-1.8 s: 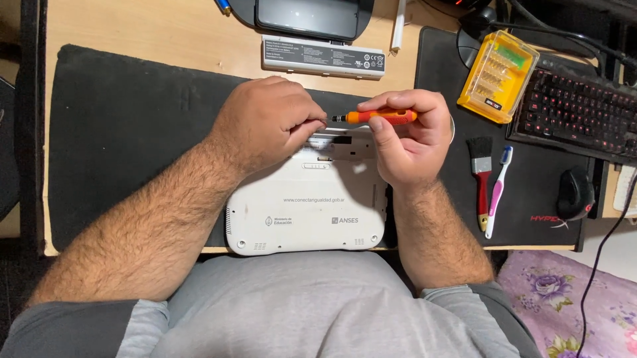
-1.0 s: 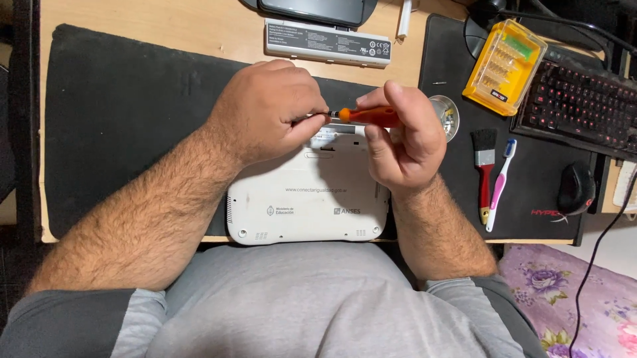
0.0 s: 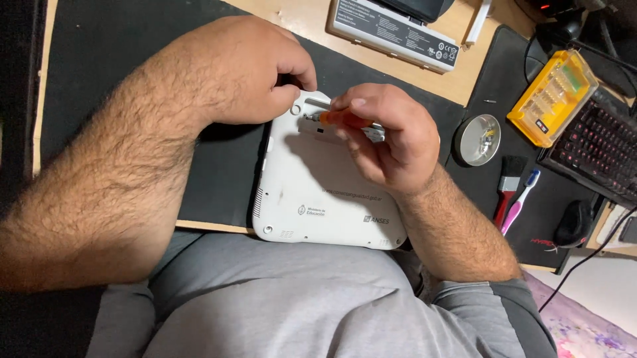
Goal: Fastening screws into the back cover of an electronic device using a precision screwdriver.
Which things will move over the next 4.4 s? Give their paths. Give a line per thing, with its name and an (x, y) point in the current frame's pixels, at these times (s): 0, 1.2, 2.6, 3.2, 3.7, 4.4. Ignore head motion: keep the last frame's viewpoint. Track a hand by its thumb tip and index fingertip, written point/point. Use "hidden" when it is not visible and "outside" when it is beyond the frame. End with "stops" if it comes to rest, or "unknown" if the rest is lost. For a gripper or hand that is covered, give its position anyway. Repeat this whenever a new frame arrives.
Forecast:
orange and red precision screwdriver: (341, 118) (323, 112) (321, 116) (320, 122) (327, 122) (326, 120)
left hand: (289, 90)/(306, 96) (323, 112)/(325, 111) (321, 116)/(326, 112) (314, 120)/(314, 116) (328, 124)/(313, 106) (299, 105)/(300, 109)
right hand: (349, 121)/(357, 106) (332, 115)/(330, 100) (324, 122)/(333, 113) (312, 129)/(337, 124) (300, 130)/(345, 122) (317, 116)/(336, 125)

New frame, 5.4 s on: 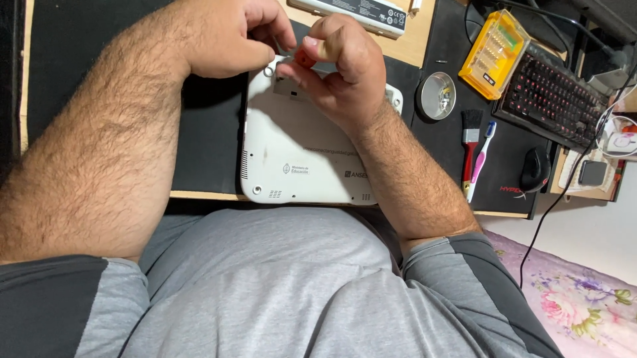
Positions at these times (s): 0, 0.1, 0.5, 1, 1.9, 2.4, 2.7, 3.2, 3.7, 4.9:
orange and red precision screwdriver: (304, 58) (307, 57) (289, 68) (476, 71) (479, 90) (513, 89) (518, 89) (490, 86) (496, 83) (448, 93)
white netbook: (311, 139) (311, 139) (311, 139) (322, 138) (323, 133) (313, 135) (300, 141) (297, 143) (299, 141) (314, 137)
left hand: (264, 54)/(290, 50) (264, 55)/(289, 50) (267, 59)/(286, 57) (278, 66)/(305, 61) (285, 60)/(305, 66) (273, 61)/(296, 65) (266, 64)/(283, 65) (262, 69)/(280, 66) (270, 67)/(286, 63) (398, 106)/(395, 104)
right hand: (280, 67)/(317, 55) (281, 70)/(317, 52) (281, 64)/(300, 64) (496, 72)/(522, 67) (489, 97)/(512, 89) (525, 101)/(564, 86) (526, 89)/(548, 86) (488, 81)/(506, 75) (501, 77)/(519, 75) (468, 93)/(478, 84)

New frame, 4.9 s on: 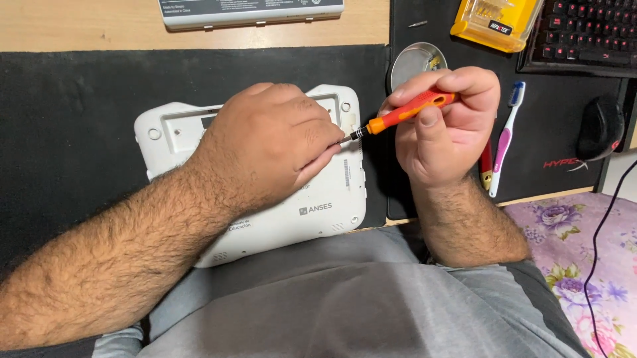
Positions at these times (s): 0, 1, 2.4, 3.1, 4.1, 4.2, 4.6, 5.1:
orange and red precision screwdriver: (403, 112) (400, 156) (316, 127) (307, 124) (310, 120) (311, 128) (318, 123) (333, 130)
left hand: (339, 142)/(334, 140) (340, 146)/(328, 144) (312, 145)/(301, 107) (310, 143)/(299, 105) (310, 143)/(298, 104) (310, 143)/(298, 105) (311, 144)/(300, 104) (304, 135)/(305, 98)
right hand: (428, 111)/(447, 89) (410, 179)/(440, 158) (366, 127)/(366, 113) (349, 117)/(359, 109) (349, 113)/(359, 106) (340, 120)/(358, 120) (343, 113)/(363, 104) (360, 125)/(381, 117)

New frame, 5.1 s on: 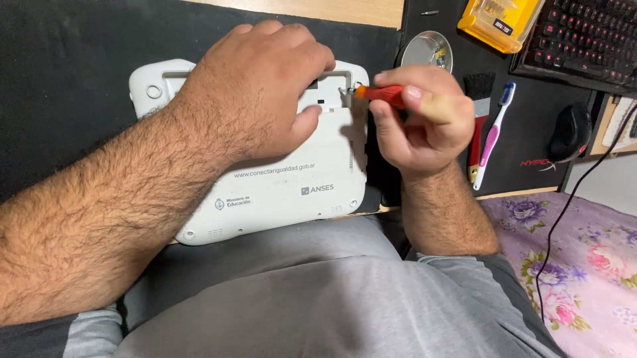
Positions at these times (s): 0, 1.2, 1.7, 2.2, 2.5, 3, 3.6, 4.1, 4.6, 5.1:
orange and red precision screwdriver: (380, 93) (449, 142) hidden hidden hidden hidden (452, 156) stops
white netbook battery: hidden outside outside outside outside outside (265, 120) (269, 113) (270, 101) (269, 100)
left hand: (314, 112)/(319, 72) (182, 82)/(202, 60) (189, 8)/outside (193, 6)/outside (194, 13)/outside outside (224, 155)/(218, 96) (230, 141)/(214, 112) (227, 132)/(215, 105) (226, 135)/(220, 88)
right hand: (381, 103)/(410, 93) (432, 148)/(442, 150) (358, 54)/(367, 26) (334, 19)/outside (325, 37)/outside outside (305, 144)/(313, 95) (311, 143)/(323, 97) (311, 123)/(325, 100) (314, 121)/(327, 106)

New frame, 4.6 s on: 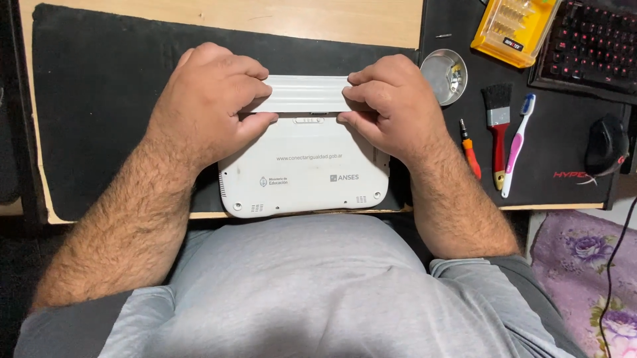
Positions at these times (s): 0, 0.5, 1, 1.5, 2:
left hand: (272, 121)/(265, 98) (271, 121)/(270, 84) (267, 115)/(274, 80) (268, 104)/(277, 79) (296, 146)/(282, 75)
right hand: (338, 116)/(349, 94) (340, 114)/(351, 102) (346, 108)/(350, 91) (336, 105)/(333, 75) (287, 192)/(286, 100)

